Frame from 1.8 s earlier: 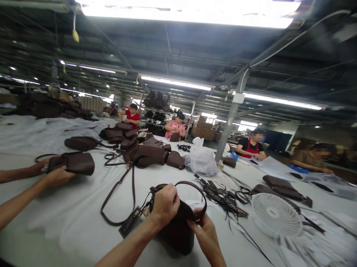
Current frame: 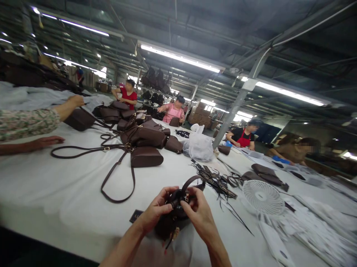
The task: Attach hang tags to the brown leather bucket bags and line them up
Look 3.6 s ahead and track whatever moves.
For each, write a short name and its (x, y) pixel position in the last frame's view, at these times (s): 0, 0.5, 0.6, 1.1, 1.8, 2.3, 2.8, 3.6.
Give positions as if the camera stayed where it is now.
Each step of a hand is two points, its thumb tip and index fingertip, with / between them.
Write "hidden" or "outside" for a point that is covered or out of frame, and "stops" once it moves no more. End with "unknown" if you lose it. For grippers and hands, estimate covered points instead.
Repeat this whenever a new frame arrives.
brown leather bucket bag with black tag: (174, 217) (183, 215) (180, 214) (180, 209) (196, 209) (192, 213) (191, 211) (187, 218)
left hand: (172, 207)/(178, 190) (175, 203)/(179, 190) (175, 203)/(179, 191) (177, 203)/(180, 190) (178, 203)/(184, 206) (184, 214)/(187, 209) (182, 209)/(184, 206) (182, 211)/(181, 196)
right hand: (184, 201)/(185, 191) (183, 195)/(180, 195) (184, 193)/(181, 196) (182, 194)/(181, 198) (194, 198)/(189, 193) (192, 202)/(189, 197) (197, 192)/(196, 191) (180, 201)/(186, 199)

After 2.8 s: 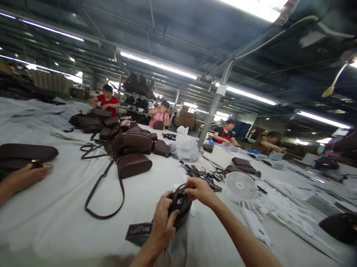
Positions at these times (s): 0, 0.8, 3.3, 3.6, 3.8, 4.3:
brown leather bucket bag with black tag: (180, 208) (175, 214) hidden (222, 150) stops
brown leather bucket bag with gold charm: (134, 165) (134, 165) (134, 165) (136, 165) (138, 166) (161, 180)
left hand: (174, 211)/(176, 207) (174, 213)/(172, 198) (125, 187)/(122, 183) (130, 162)/(124, 163) (132, 165)/(122, 163) (168, 210)/(167, 188)
right hand: (186, 191)/(185, 191) (171, 203)/(176, 200) unknown

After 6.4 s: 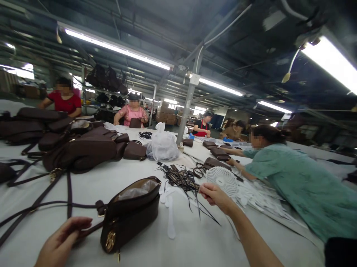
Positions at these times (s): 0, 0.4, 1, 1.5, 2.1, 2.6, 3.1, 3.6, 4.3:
brown leather bucket bag with gold charm: hidden (109, 245) (113, 234) (104, 238) (103, 238) (104, 239) (109, 232) stops
black hang tag with string: (199, 193) (178, 218) outside hidden hidden hidden (117, 243) stops
right hand: (198, 187)/(200, 194) outside (99, 264)/(110, 237) (106, 213)/(110, 218) (105, 205)/(111, 209) (108, 211)/(108, 213) (91, 216)/(87, 224) (89, 214)/(88, 222) (92, 214)/(92, 222)

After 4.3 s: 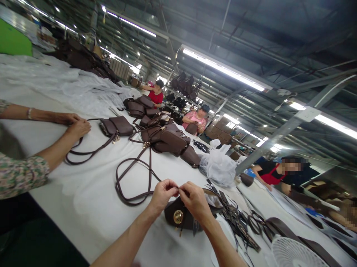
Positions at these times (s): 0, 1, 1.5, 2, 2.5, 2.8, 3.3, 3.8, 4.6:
brown leather bucket bag with gold charm: (186, 212) (186, 212) (186, 212) (186, 212) (192, 210) (191, 210) (193, 210) (195, 215) (201, 248)
black hang tag with string: (196, 225) (187, 221) (177, 218) (166, 201) (185, 182) (168, 182) (164, 186) (170, 199) (150, 217)
left hand: (179, 190)/(178, 189) (177, 188)/(177, 190) (177, 189)/(175, 187) (175, 190)/(177, 185) (174, 187)/(174, 183) (168, 184)/(167, 184) (166, 183)/(168, 182) (164, 199)/(166, 191) (128, 213)/(130, 209)
right hand: (181, 190)/(179, 195) (181, 188)/(181, 195) (187, 184)/(185, 186) (181, 205)/(170, 190) (186, 177)/(184, 180) (175, 184)/(171, 185) (169, 189)/(165, 187) (185, 190)/(183, 185) (209, 228)/(210, 221)

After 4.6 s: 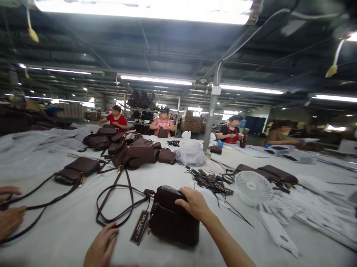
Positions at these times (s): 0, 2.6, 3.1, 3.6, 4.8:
brown leather bucket bag with gold charm: (174, 217) (172, 216) (161, 214) (146, 204) (154, 208)
black hang tag with string: (139, 227) hidden hidden (127, 208) (131, 210)
left hand: (116, 235)/(119, 232) (153, 173)/(154, 168) (136, 175)/(132, 175) (144, 168)/(147, 169) (143, 156)/(137, 155)

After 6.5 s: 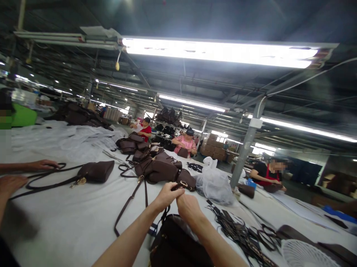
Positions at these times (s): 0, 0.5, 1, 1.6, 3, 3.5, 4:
brown leather bucket bag with gold charm: (178, 245) (178, 244) (179, 245) (180, 248) (177, 243) (184, 244) (185, 242)
left hand: (184, 192)/(182, 191) (155, 170)/(153, 179) (191, 195)/(185, 196) (186, 184)/(181, 186) (189, 197)/(187, 196) (193, 206)/(193, 203) (184, 199)/(178, 199)
right hand: (178, 204)/(176, 202) (207, 205)/(208, 211) (188, 185)/(192, 192) (183, 197)/(179, 197) (191, 194)/(190, 181) (198, 188)/(194, 187) unknown

